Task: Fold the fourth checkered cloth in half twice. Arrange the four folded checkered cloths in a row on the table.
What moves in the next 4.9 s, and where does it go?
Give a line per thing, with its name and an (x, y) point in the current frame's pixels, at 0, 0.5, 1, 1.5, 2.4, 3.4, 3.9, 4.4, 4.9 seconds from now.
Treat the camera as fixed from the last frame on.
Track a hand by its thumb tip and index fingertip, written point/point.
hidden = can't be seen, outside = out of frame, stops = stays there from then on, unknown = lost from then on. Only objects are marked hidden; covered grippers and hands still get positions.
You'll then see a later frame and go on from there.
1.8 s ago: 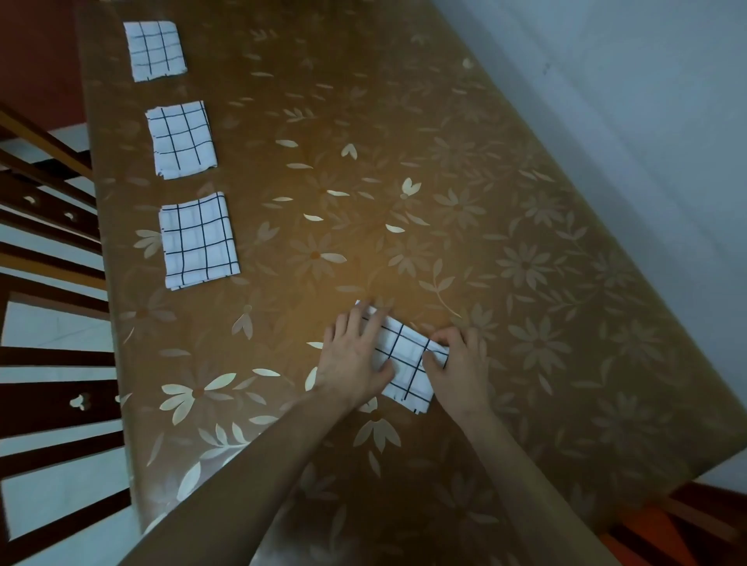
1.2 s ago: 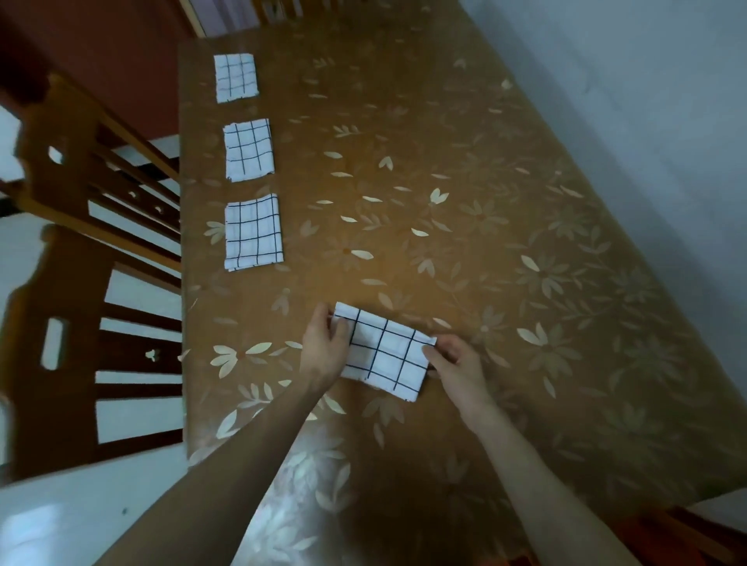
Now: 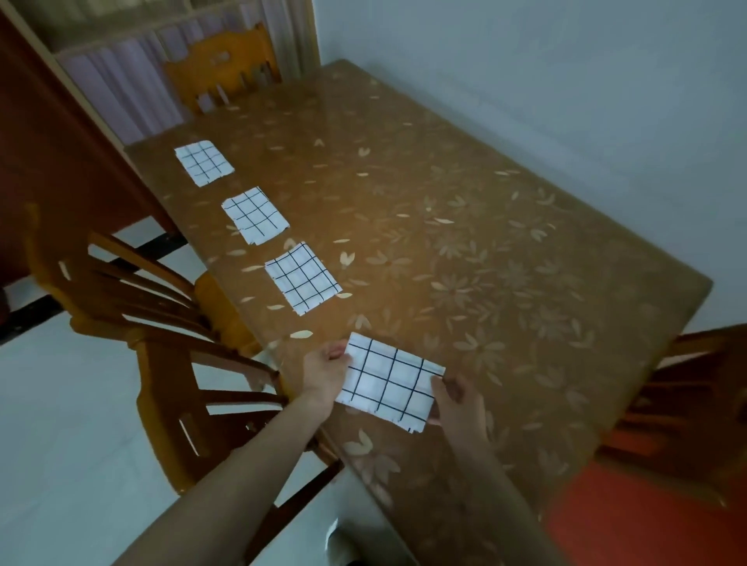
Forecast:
white checkered cloth: (389, 382) (370, 379) (366, 368) (375, 365) (387, 374) stops
left hand: (348, 358)/(348, 347) (325, 351)/(331, 338) (328, 333)/(337, 319) (337, 336)/(352, 324) (223, 257)/(233, 234) (19, 118)/(29, 100) (91, 97)/(103, 86) (176, 129)/(187, 127) (190, 150)/(197, 146)
right hand: (433, 380)/(432, 383) (412, 390)/(409, 394) (392, 386)/(388, 393) (393, 381)/(398, 385) (252, 289)/(294, 281) (40, 120)/(84, 110) (123, 109)/(160, 114) (197, 149)/(219, 154) (219, 173)/(223, 175)

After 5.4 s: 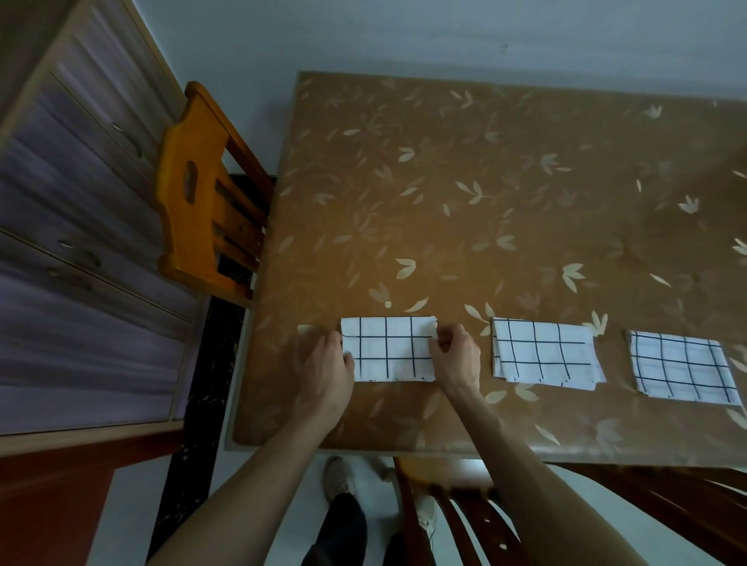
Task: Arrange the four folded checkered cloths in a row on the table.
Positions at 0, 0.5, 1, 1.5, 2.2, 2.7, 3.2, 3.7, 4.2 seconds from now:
left hand: (347, 349)/(342, 342) (352, 359)/(340, 326) (365, 356)/(356, 319) (475, 351)/(464, 328) (516, 364)/(500, 352) (511, 373)/(500, 358) (517, 374)/(497, 351) (549, 382)/(525, 351) (682, 387)/(663, 360)
right hand: (437, 340)/(438, 334) (436, 346)/(441, 338) (426, 362)/(438, 335) (543, 357)/(557, 330) (587, 367)/(595, 345) (583, 372)/(587, 342) (584, 378)/(587, 346) (601, 383)/(602, 346) outside

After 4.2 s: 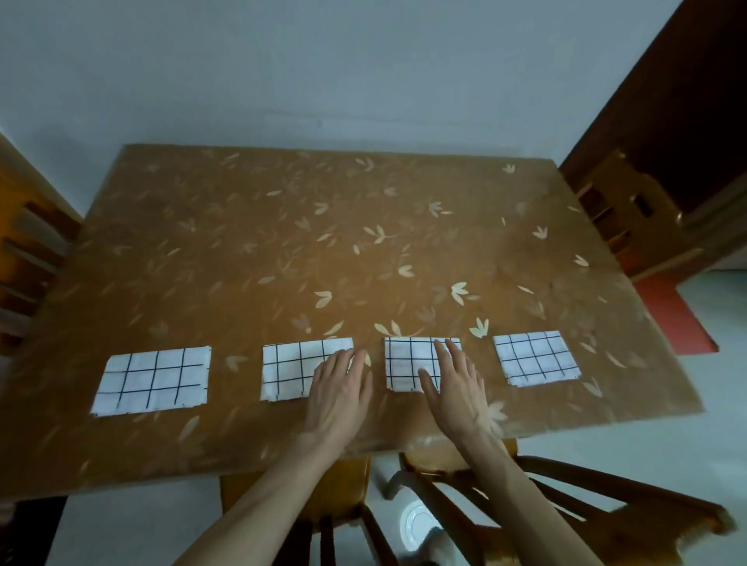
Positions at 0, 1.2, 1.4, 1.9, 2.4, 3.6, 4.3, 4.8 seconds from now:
white checkered cloth: (420, 363) (431, 362) (433, 358) stops
left hand: (368, 374)/(363, 355) (409, 370)/(394, 355) (413, 371)/(400, 354) (416, 374)/(407, 356) (442, 358)/(430, 343) (516, 361)/(503, 344) (501, 346)/(494, 340) (499, 340)/(499, 327)
right hand: (423, 367)/(439, 339) (461, 362)/(460, 350) (464, 360)/(461, 345) (465, 355)/(465, 338) (492, 344)/(495, 330) (564, 347)/(558, 338) (560, 344)/(562, 338) (563, 335)/(564, 328)

